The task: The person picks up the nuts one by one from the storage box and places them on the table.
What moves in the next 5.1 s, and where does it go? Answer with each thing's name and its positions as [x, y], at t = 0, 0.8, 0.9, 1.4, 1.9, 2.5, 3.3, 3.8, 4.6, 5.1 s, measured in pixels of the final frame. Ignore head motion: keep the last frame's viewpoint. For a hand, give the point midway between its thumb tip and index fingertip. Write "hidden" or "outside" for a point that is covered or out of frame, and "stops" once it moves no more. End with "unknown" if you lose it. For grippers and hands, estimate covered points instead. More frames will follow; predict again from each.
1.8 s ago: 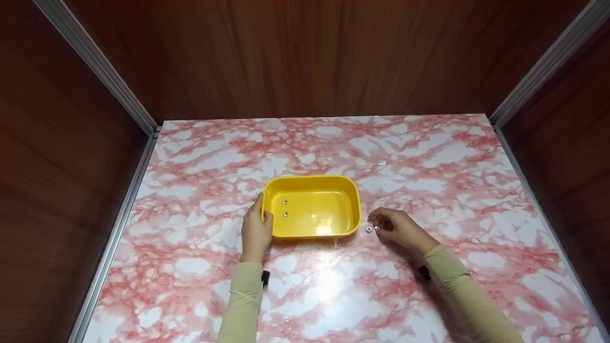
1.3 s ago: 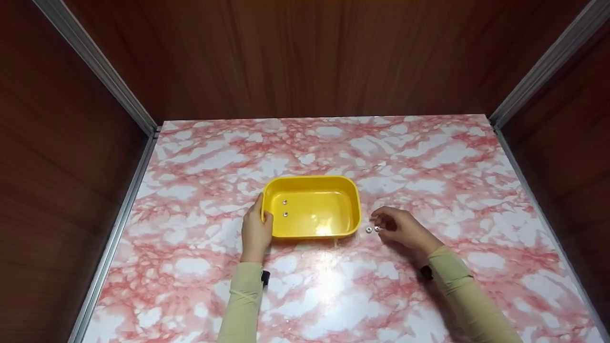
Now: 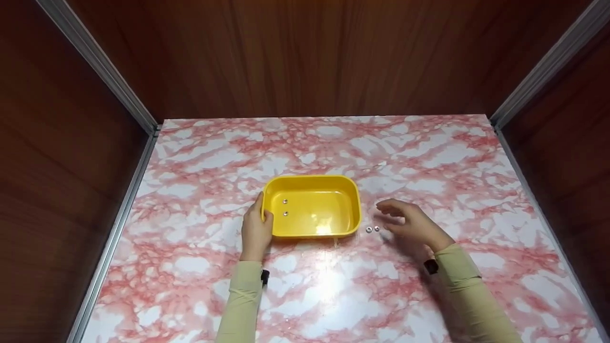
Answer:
right hand: [384, 213] [380, 205] [378, 203] [373, 198] [368, 193] [362, 192] [354, 190] [347, 187] [338, 185] [331, 184]

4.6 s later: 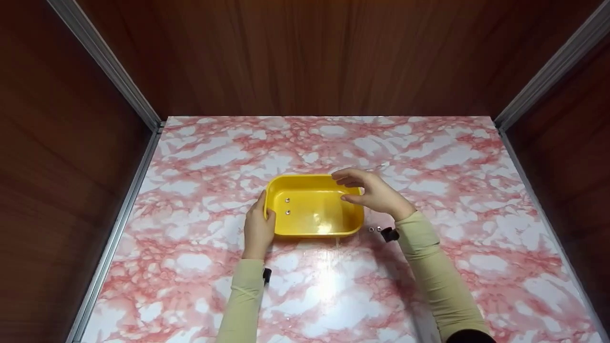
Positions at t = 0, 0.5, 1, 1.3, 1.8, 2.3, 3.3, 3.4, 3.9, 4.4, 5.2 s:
right hand: [341, 184] [335, 183] [328, 184] [325, 184] [319, 185] [315, 185] [308, 183] [308, 183] [303, 184] [300, 188] [299, 190]

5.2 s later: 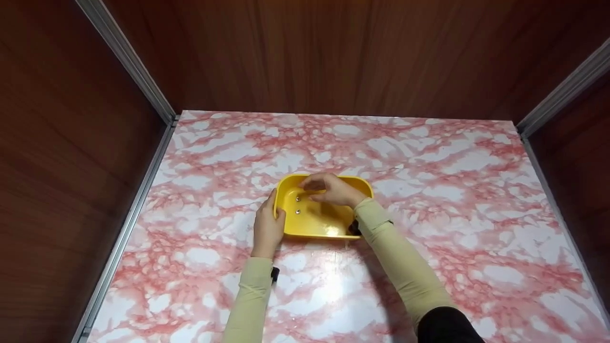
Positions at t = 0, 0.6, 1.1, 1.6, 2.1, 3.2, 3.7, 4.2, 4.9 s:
right hand: [310, 190] [308, 193] [306, 196] [306, 197] stops

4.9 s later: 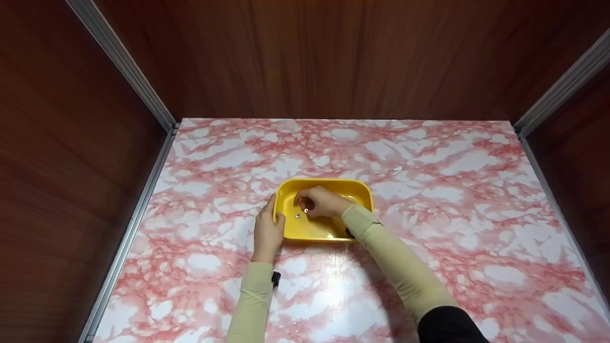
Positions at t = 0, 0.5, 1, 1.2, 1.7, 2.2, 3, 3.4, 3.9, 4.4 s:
small silver hex nut: [306, 211] [307, 210] [307, 211] [307, 211] [307, 210] [306, 207] [308, 200] [307, 199] [308, 197] [314, 193]
right hand: [306, 206] [306, 206] [306, 205] [306, 205] [306, 204] [306, 201] [309, 197] [310, 196] [310, 195] [315, 190]

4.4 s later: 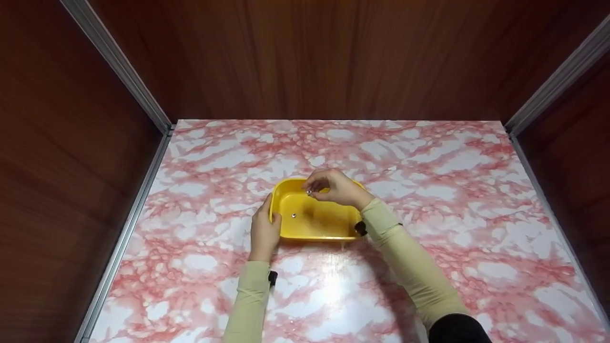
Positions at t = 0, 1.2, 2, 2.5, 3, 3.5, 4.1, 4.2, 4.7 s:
small silver hex nut: [310, 192] [333, 194] [348, 194] [360, 196] [374, 202] [386, 208] [396, 215] [397, 218] [398, 229]
right hand: [311, 189] [336, 189] [350, 188] [363, 191] [378, 197] [389, 204] [398, 210] [400, 213] [401, 222]

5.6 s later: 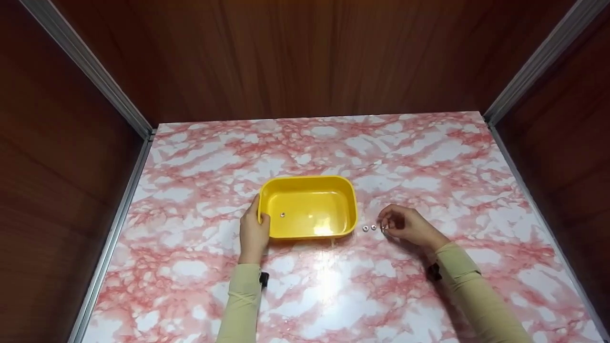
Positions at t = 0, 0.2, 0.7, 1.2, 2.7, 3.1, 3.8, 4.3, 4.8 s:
right hand: [386, 223] [385, 223] [385, 223] [383, 221] [384, 221] [386, 220] [389, 211] [383, 201] [372, 192]

